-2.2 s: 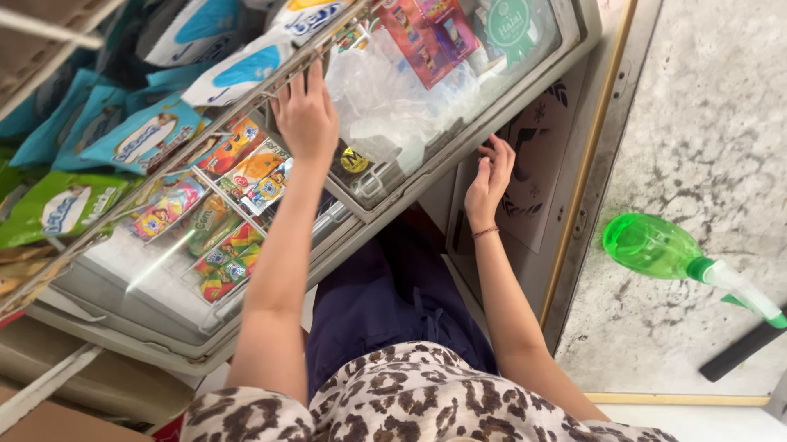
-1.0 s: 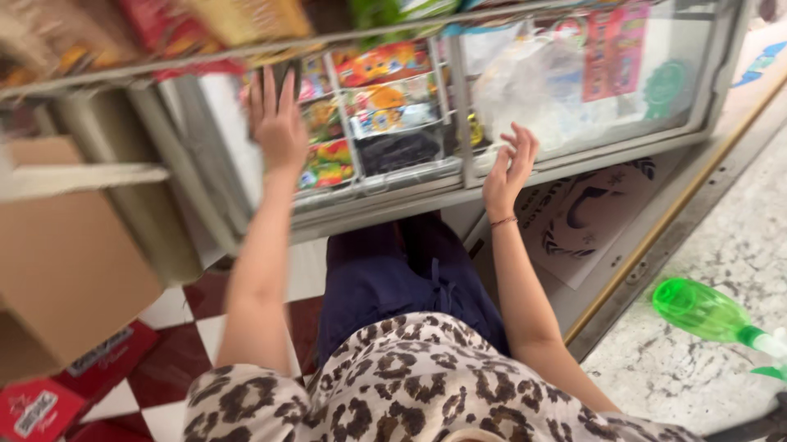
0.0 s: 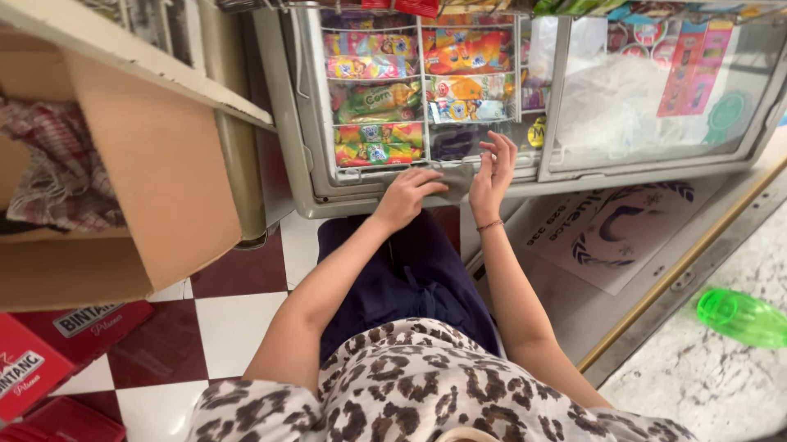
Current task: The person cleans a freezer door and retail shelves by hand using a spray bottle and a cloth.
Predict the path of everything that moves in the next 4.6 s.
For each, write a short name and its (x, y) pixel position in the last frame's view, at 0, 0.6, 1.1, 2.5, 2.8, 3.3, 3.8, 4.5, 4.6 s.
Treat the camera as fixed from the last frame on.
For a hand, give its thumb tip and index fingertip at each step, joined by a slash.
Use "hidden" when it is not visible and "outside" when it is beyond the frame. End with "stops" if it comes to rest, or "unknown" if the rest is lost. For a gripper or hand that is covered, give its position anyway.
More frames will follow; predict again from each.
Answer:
olive green cloth: (450, 183) (352, 188) (257, 206) (133, 172) (135, 165) stops
red and white checkered cloth: (55, 166) (55, 166) (55, 166) (84, 173) (13, 183) outside (109, 258) (364, 154) (382, 153)
left hand: (425, 192)/(443, 186) (322, 198)/(321, 172) (244, 255)/(214, 213) (47, 187)/(46, 187) outside outside (44, 309)/(4, 196) (382, 241)/(383, 207) (403, 224)/(402, 184)
right hand: (488, 154)/(487, 134) (369, 173)/(351, 166) (249, 214)/(233, 195) (108, 190)/(79, 164) (66, 205)/(23, 172) (12, 244)/outside (164, 234)/(92, 186) (443, 134)/(380, 119) (462, 142)/(397, 115)

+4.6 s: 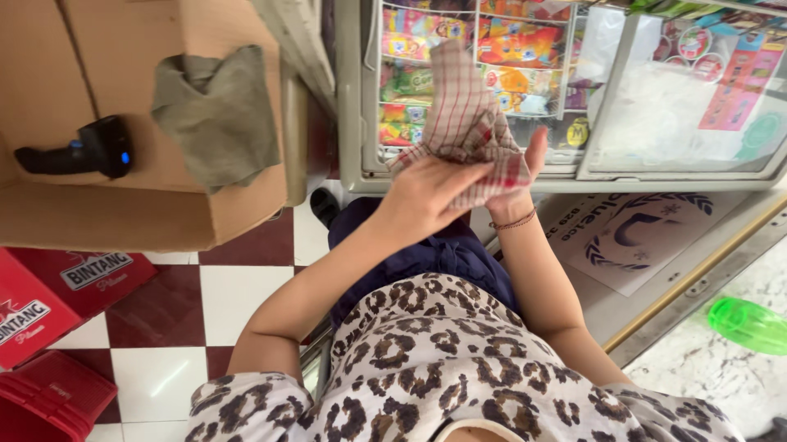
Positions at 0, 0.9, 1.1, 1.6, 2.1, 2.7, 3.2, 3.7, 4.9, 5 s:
red and white checkered cloth: (465, 133) (444, 115) (446, 112) (414, 25) (415, 119) (424, 43) (447, 62) (466, 116) (549, 57) (568, 48)
left hand: (481, 203)/(491, 163) (431, 114)/(443, 100) (437, 118)/(451, 90) (402, 55)/(411, 16) (402, 150)/(405, 123) (414, 91)/(414, 58) (436, 100)/(439, 69) (451, 153)/(461, 124) (536, 93)/(552, 65) (558, 62)/(571, 37)
right hand: (548, 130)/(477, 98) (459, 127)/(462, 112) (440, 146)/(437, 119) (427, 64)/(414, 29) (430, 151)/(412, 125) (439, 95)/(424, 60) (461, 102)/(447, 71) (475, 153)/(469, 123) (552, 103)/(556, 63) (570, 79)/(577, 39)

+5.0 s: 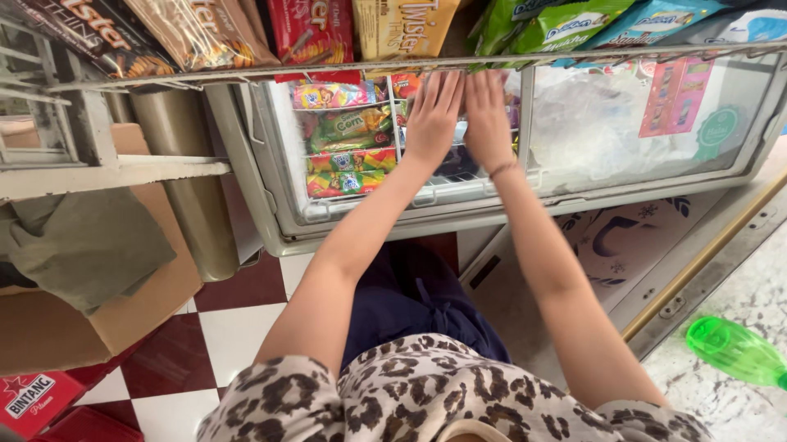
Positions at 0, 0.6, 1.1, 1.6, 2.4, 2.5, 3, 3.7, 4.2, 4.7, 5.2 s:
red and white checkered cloth: (462, 86) (484, 154) (383, 188) (408, 193) (492, 204) (484, 208) (326, 236) (249, 182) (221, 130) (223, 122) (355, 214)
left hand: (450, 106)/(456, 79) (466, 185)/(478, 164) (369, 222)/(373, 206) (396, 227)/(401, 212) (483, 247)/(505, 227) (480, 236)/(499, 224) (328, 259)/(344, 245) (274, 191)/(262, 169) (254, 129)/(225, 110) (258, 132)/(235, 106) (371, 238)/(375, 217)
right hand: (474, 115)/(468, 76) (486, 193)/(488, 161) (395, 226)/(383, 195) (427, 234)/(411, 201) (520, 230)/(520, 211) (509, 228)/(510, 211) (444, 226)/(437, 210) (358, 233)/(345, 221) (353, 230)/(339, 218) (347, 242)/(333, 234) (399, 221)/(390, 208)

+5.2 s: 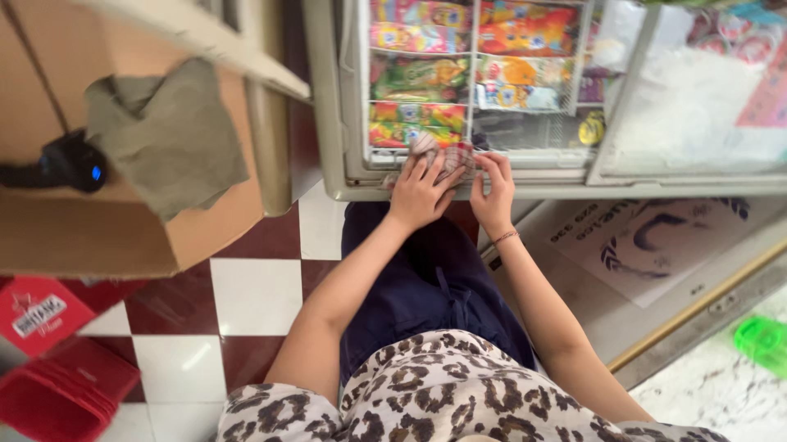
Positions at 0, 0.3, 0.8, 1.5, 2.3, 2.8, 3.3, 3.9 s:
red and white checkered cloth: (437, 160) (472, 59) (604, 142) (678, 107) (733, 88) outside outside outside
left hand: (448, 188)/(459, 165) (495, 93)/(512, 61) (589, 167)/(621, 149) (658, 140)/(698, 121) (709, 116)/(744, 109) (781, 122)/outside outside outside
right hand: (481, 174)/(476, 157) (564, 185)/(574, 166) (634, 199)/(664, 187) (667, 180)/(685, 184) (670, 178)/(688, 182) outside outside outside

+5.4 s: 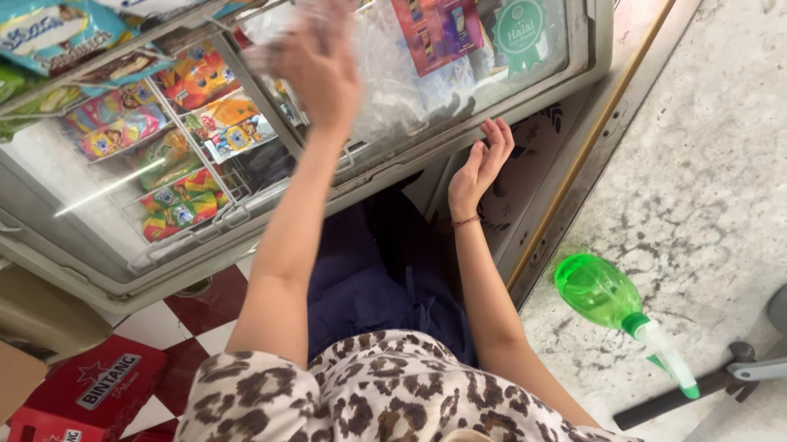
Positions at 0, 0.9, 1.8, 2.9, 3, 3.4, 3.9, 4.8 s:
red and white checkered cloth: (301, 43) (397, 159) (227, 193) (131, 190) (127, 217) (103, 288) (285, 206) (159, 285)
left hand: (346, 40)/(334, 6) (404, 182)/(426, 162) (250, 220)/(247, 204) (163, 210)/(144, 191) (152, 232)/(146, 211) (139, 297)/(119, 278) (318, 231)/(318, 219) (186, 279)/(160, 269)
right hand: (479, 142)/(486, 120) (452, 153)/(454, 133) (243, 186)/(226, 166) (210, 208)/(198, 187) (202, 210)/(189, 190) (186, 212)/(168, 194) (262, 191)/(250, 173) (156, 269)/(128, 263)

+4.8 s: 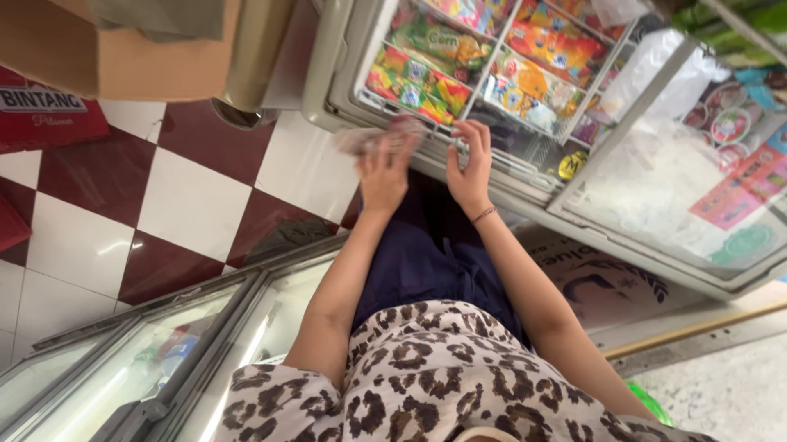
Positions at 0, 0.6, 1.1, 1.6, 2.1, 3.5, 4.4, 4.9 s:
red and white checkered cloth: (381, 139) outside (429, 114) (633, 302) (603, 432) (452, 183) (137, 198) outside
green spray bottle: (649, 404) (649, 404) (649, 404) (649, 404) (629, 421) (403, 157) (155, 202) outside
left hand: (400, 156)/(407, 133) (372, 22)/outside (424, 117)/(414, 75) (631, 291)/(650, 284) outside (426, 188)/(400, 149) (50, 194)/(55, 220) outside
right hand: (453, 145)/(455, 124) (412, 109)/(410, 87) (443, 126)/(467, 94) (628, 292)/(645, 298) (613, 433)/outside (437, 176)/(472, 116) (122, 215)/(84, 167) outside

